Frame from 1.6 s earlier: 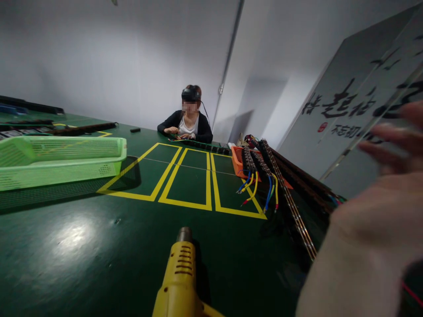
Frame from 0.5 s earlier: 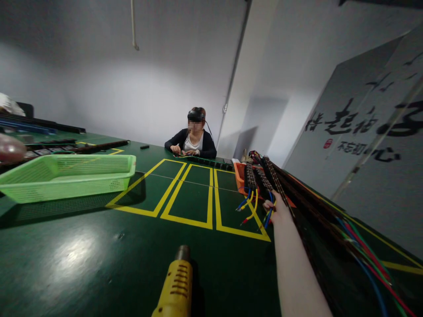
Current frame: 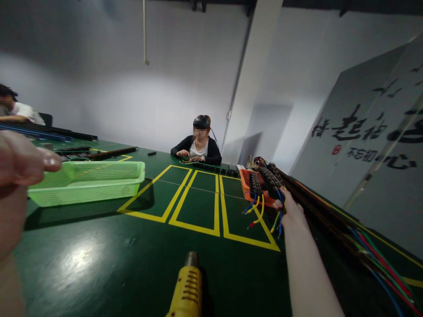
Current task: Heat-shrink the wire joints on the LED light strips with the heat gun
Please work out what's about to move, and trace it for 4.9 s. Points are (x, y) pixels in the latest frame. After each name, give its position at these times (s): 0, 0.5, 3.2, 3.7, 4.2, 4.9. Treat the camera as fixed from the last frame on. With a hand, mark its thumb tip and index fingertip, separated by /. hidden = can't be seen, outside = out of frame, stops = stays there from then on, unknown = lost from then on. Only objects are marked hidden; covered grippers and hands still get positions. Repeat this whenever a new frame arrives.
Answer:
yellow heat gun: (186, 298) (186, 298) hidden hidden hidden outside
black LED strip with colored wires: (272, 183) (270, 157) (111, 230) stops
right hand: (282, 186)/(279, 187) (276, 178)/(277, 173) unknown

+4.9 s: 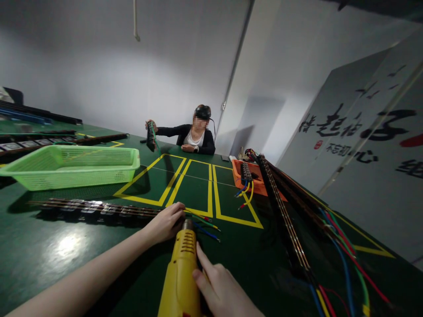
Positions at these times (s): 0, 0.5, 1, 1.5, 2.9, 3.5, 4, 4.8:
yellow heat gun: (182, 280) (206, 282) (220, 287) (190, 280) (218, 285) (190, 294) (180, 292) (213, 298)
right hand: (196, 267)/(196, 240) (221, 269)/(218, 247) (237, 276)/(233, 255) (205, 262)/(204, 241) (233, 265)/(229, 245) (205, 257)/(206, 236) (197, 258)/(198, 236) (227, 273)/(226, 251)

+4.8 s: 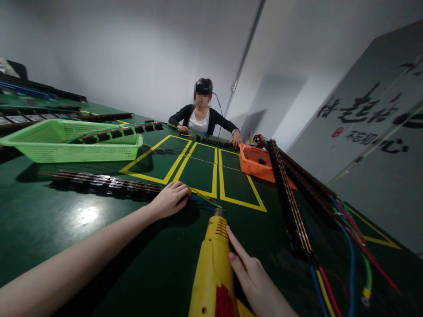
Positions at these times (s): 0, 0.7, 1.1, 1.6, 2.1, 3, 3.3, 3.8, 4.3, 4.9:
yellow heat gun: (215, 269) (195, 268) (179, 266) (186, 265) (215, 271) (181, 268) (183, 267) (206, 272) (210, 274) (187, 266)
left hand: (187, 198)/(189, 197) (187, 199)/(190, 197) (188, 200)/(190, 197) (187, 200)/(189, 196) (188, 199)/(189, 196) (189, 201)/(191, 199) (189, 201)/(190, 199) (188, 199)/(191, 197) (188, 197)/(191, 196) (195, 193)/(193, 194)
right hand: (230, 248)/(229, 229) (210, 236)/(212, 217) (195, 232)/(199, 213) (201, 233)/(204, 215) (229, 250)/(229, 229) (198, 236)/(201, 216) (199, 237)/(202, 217) (222, 248)/(222, 228) (224, 247)/(225, 226) (204, 234)/(204, 214)

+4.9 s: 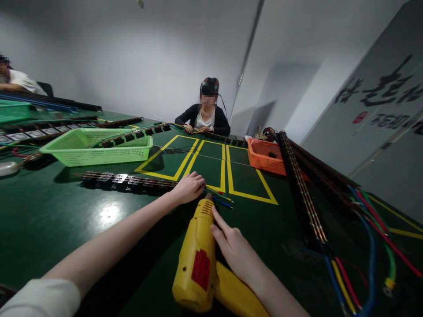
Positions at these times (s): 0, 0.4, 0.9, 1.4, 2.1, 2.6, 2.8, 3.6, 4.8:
yellow heat gun: (199, 252) (199, 251) (202, 246) (221, 244) (202, 242) (202, 240) (214, 240) (199, 242) (214, 243)
right hand: (213, 223)/(214, 206) (214, 224)/(215, 205) (220, 222)/(219, 204) (236, 223)/(238, 207) (218, 218)/(219, 201) (220, 218)/(220, 202) (229, 219)/(230, 204) (215, 218)/(217, 202) (231, 220)/(231, 205)

